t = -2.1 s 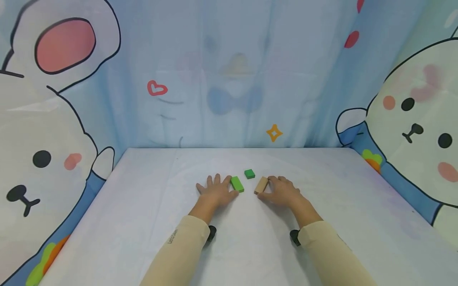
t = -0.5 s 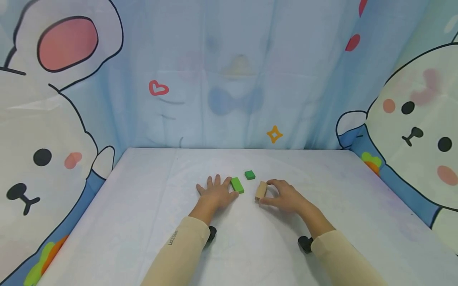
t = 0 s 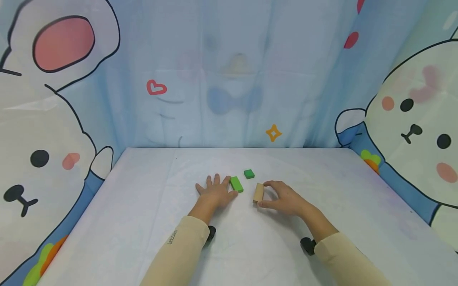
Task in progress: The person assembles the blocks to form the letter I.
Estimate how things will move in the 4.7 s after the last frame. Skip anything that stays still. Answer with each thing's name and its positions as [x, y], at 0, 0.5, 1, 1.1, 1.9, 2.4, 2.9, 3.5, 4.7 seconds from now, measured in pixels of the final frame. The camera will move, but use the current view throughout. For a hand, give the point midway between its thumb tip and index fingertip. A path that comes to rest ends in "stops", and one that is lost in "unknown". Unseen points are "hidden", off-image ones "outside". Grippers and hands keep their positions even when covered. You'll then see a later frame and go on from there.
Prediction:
natural wood rectangular block: [258, 193] [256, 198] [254, 203] [253, 204] hidden hidden [249, 215] stops
long light green block: [236, 184] [236, 184] [236, 184] [236, 184] [236, 184] [236, 184] [236, 186] [236, 187] [239, 205]
right hand: [272, 192] [270, 196] [267, 201] [266, 202] unknown

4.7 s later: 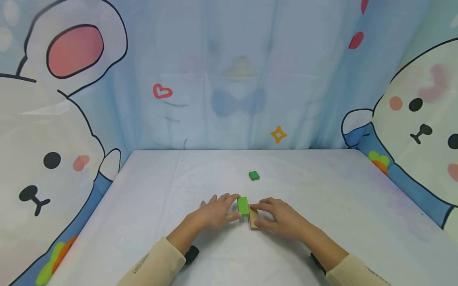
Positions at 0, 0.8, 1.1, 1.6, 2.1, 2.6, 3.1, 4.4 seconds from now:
long light green block: [243, 207] [252, 234] [256, 239] stops
left hand: [253, 203] [262, 228] [266, 234] [268, 235] stops

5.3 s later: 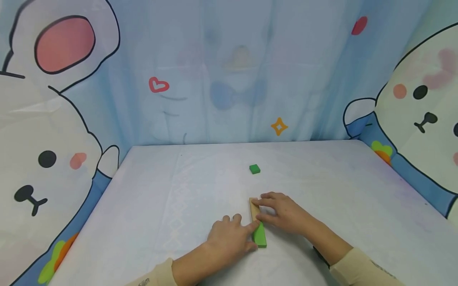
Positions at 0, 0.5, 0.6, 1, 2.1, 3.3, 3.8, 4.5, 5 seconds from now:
left hand: [271, 231] [273, 226] [272, 226] [271, 217] stops
right hand: [266, 207] [268, 205] [268, 205] [268, 205] [271, 186] [274, 168] [272, 165] stops

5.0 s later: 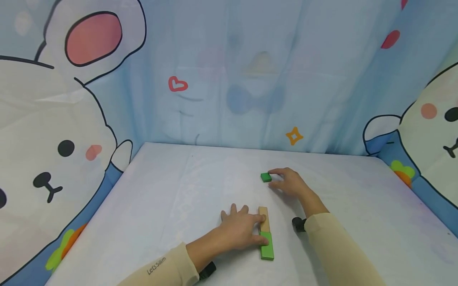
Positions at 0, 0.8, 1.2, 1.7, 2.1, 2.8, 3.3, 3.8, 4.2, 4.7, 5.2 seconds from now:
small dark green square block: [266, 177] [266, 177] [266, 177] [266, 176] [265, 176] [263, 178] [262, 181] [263, 184] [264, 187] [262, 191] [262, 193]
right hand: [281, 177] [281, 176] [281, 176] [281, 175] [280, 176] [279, 178] [278, 180] [279, 182] [280, 186] [279, 190] [278, 192]

